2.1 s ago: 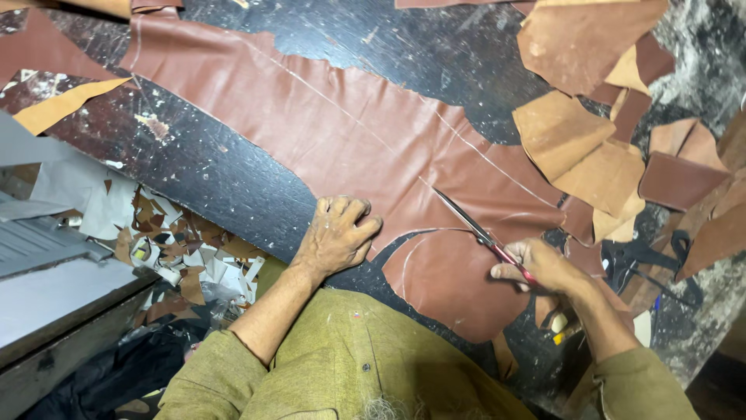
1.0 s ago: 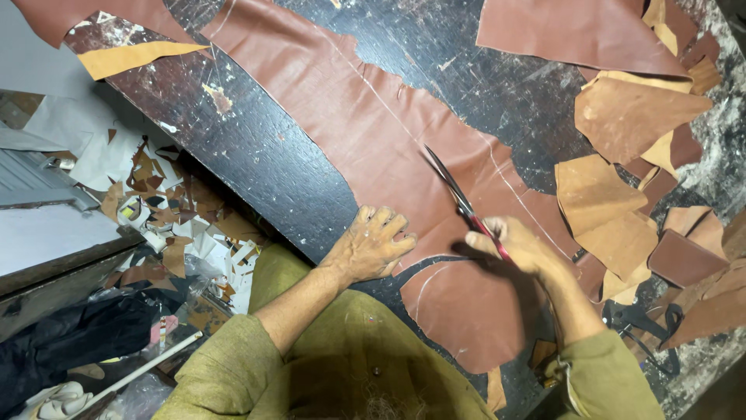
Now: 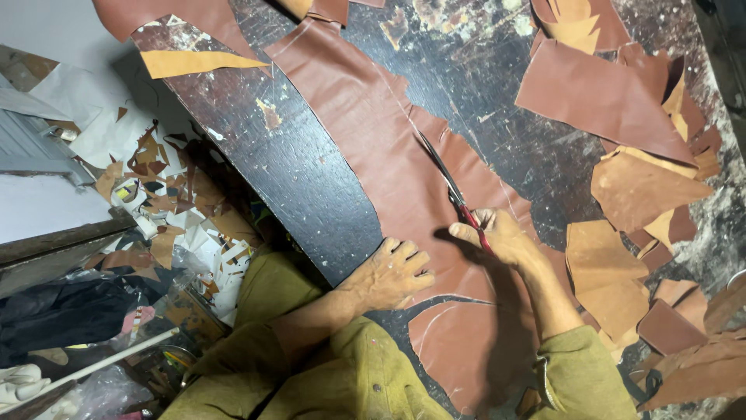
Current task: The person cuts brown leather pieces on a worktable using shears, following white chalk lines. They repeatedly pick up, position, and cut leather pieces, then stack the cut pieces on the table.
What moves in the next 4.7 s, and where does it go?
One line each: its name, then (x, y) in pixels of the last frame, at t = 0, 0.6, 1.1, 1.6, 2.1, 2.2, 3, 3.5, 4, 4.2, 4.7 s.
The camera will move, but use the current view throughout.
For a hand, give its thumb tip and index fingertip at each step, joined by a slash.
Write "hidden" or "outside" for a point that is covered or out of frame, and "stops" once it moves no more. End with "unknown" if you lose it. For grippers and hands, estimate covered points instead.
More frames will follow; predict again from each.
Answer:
red-handled shears: (457, 196) (383, 119) (361, 137) (387, 253) (351, 186) (354, 182) (330, 115) (316, 97) (439, 341) (391, 366) (346, 359)
long chalk-marked brown leather panel: (379, 152) (317, 102) (306, 129) (323, 253) (289, 204) (289, 194) (279, 165) (288, 176) (250, 150) (294, 236) hidden
large irregular brown leather offcut: (507, 204) (507, 204) (507, 204) (507, 204) (507, 204) (507, 204) (507, 204) (507, 204) (472, 313) (433, 294) (433, 294)
left hand: (408, 292)/(419, 278) (355, 249)/(356, 230) (341, 284)/(346, 275) (310, 217)/(313, 191) (280, 143)/(265, 78) (281, 138)/(268, 72) (272, 105)/(255, 32) (274, 109)/(254, 38) (311, 242)/(353, 220) (300, 302)/(357, 282) (372, 265)/(418, 250)
right hand: (452, 230)/(460, 240) (380, 157)/(401, 168) (353, 175)/(381, 185) (388, 289)/(408, 301) (342, 222)/(366, 243) (345, 222)/(370, 241) (320, 154)/(347, 174) (296, 130)/(325, 152) (423, 336)/(422, 330) (360, 356)/(346, 359) (310, 342)/(283, 349)

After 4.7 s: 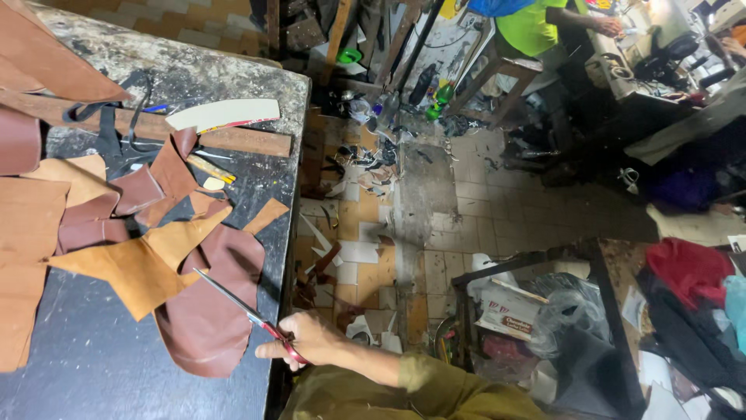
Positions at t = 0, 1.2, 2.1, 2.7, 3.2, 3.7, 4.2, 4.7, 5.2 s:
red-handled shears: (254, 316) outside outside outside outside outside outside outside outside
left hand: (183, 356)/(133, 338) outside outside outside outside outside outside outside outside
right hand: (260, 356)/(288, 357) outside outside outside outside outside outside outside outside

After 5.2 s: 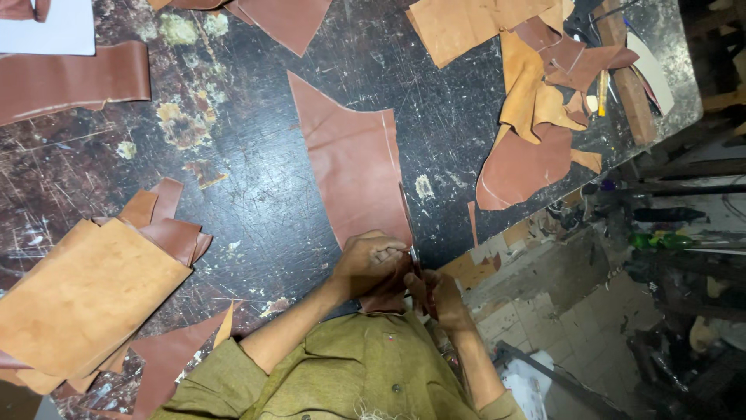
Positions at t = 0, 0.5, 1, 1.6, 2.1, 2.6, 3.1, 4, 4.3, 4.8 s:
red-handled shears: (413, 245) (417, 242) (411, 211) (404, 171) (434, 140) (466, 124) stops
long chalk-marked brown leather panel: (364, 192) (360, 183) (360, 180) (354, 181) (356, 167) (370, 199) (368, 188) (386, 129) stops
long brown leather panel with tan back: (286, 18) (286, 18) (286, 18) (286, 18) (286, 18) (286, 18) (286, 18) (449, 194) (473, 125) (355, 181)
left hand: (395, 257)/(403, 248) (392, 249)/(398, 238) (383, 248)/(390, 238) (379, 245)/(383, 235) (376, 225)/(382, 216) (324, 114)/(319, 107) (284, 21)/outside (411, 185)/(435, 172) (387, 12)/outside (300, 225)/(299, 181)
right hand: (407, 277)/(410, 294) (402, 261)/(403, 279) (397, 236)/(398, 258) (378, 184)/(383, 210) (399, 158)/(414, 171) (419, 260)/(428, 247) (442, 202)/(453, 190) (529, 275)/(538, 270) (599, 238)/(626, 220) (525, 213)/(527, 224)

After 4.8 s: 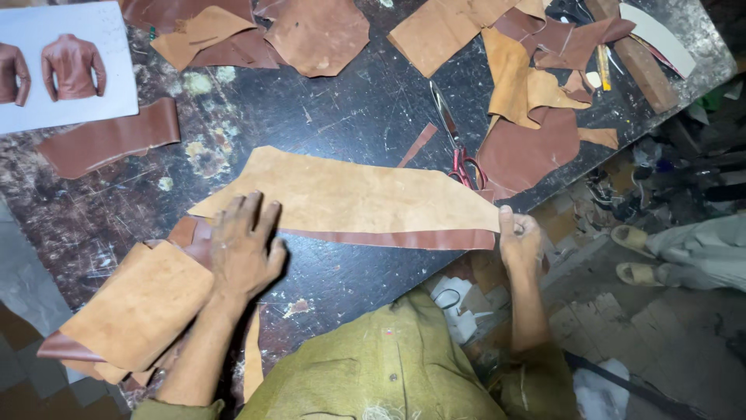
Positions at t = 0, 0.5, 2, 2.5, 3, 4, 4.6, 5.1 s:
long brown leather panel with tan back: (350, 198) (358, 200) (384, 186) (384, 186) (384, 186) (384, 186) (384, 186) (403, 170)
printed sheet with jacket photos: (52, 68) (52, 68) (62, 25) (67, 29) outside outside outside outside
left hand: (279, 240)/(274, 203) (309, 221)/(302, 197) (2, 38)/outside outside outside (630, 1)/outside (556, 19)/(542, 14) (392, 157)/(348, 141)
right hand: (499, 206)/(506, 216) (481, 198)/(491, 197) (451, 189)/(455, 179) (415, 168)/(418, 173) (469, 223)/(470, 217) (601, 125)/(594, 122) (586, 113)/(575, 116) (483, 153)/(478, 165)

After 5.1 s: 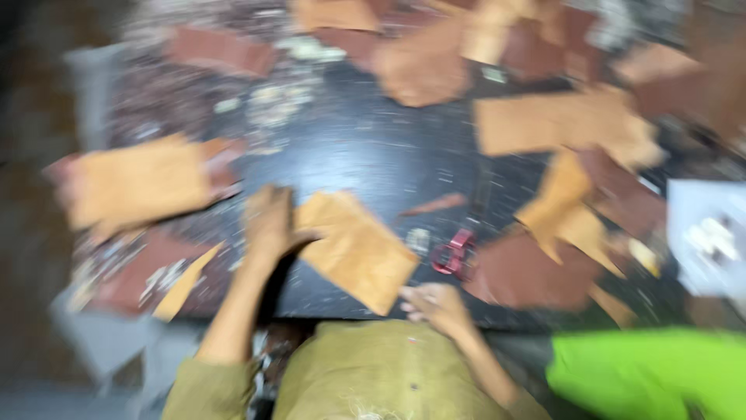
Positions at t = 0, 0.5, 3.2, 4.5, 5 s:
long chalk-marked brown leather panel: hidden (357, 215) hidden (248, 177) hidden
long brown leather panel with tan back: (356, 249) (339, 248) (427, 219) (274, 220) (197, 181)
left hand: (318, 238)/(289, 199) (320, 228)/(322, 216) (438, 235)/(423, 210) (183, 238)/(182, 225) (182, 174)/(147, 142)
right hand: (407, 291)/(404, 296) (395, 292)/(403, 294) (733, 158)/outside (305, 213)/(316, 204) (216, 168)/(224, 160)

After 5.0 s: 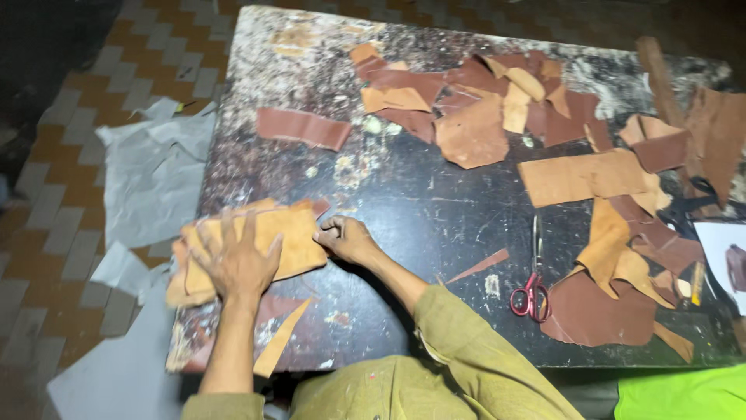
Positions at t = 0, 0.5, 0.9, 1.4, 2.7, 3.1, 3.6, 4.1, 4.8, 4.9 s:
red-handled shears: (534, 274) (534, 274) (534, 274) (534, 274) (534, 274) (534, 274) (534, 274) (554, 272) (562, 272) (563, 273)
long brown leather panel with tan back: (266, 243) (264, 252) (248, 250) stops
large irregular brown leather offcut: (604, 280) (604, 280) (604, 280) (604, 281) (522, 268) (594, 268) (560, 175) (548, 166) stops
rounded brown leather piece: (472, 132) (471, 130) (415, 225) (439, 249) (483, 246) (483, 246) (483, 246) (455, 259) (406, 236) (406, 236)
left hand: (279, 235)/(250, 206) (284, 230)/(259, 201) (354, 228)/(340, 197) (442, 288)/(445, 250) (496, 234)/(482, 227) (563, 246)/(563, 239) (497, 144)/(484, 128) (419, 257)/(403, 246) (511, 257)/(483, 235) (504, 251)/(488, 235)
right hand: (314, 228)/(318, 221) (465, 158)/(468, 145) (477, 180)/(470, 166) (613, 234)/(638, 231) (553, 232)/(557, 228) (651, 283)/(645, 263) (691, 143)/(710, 125) (559, 295)/(574, 290) (569, 287)/(564, 288) (569, 286)/(564, 288)

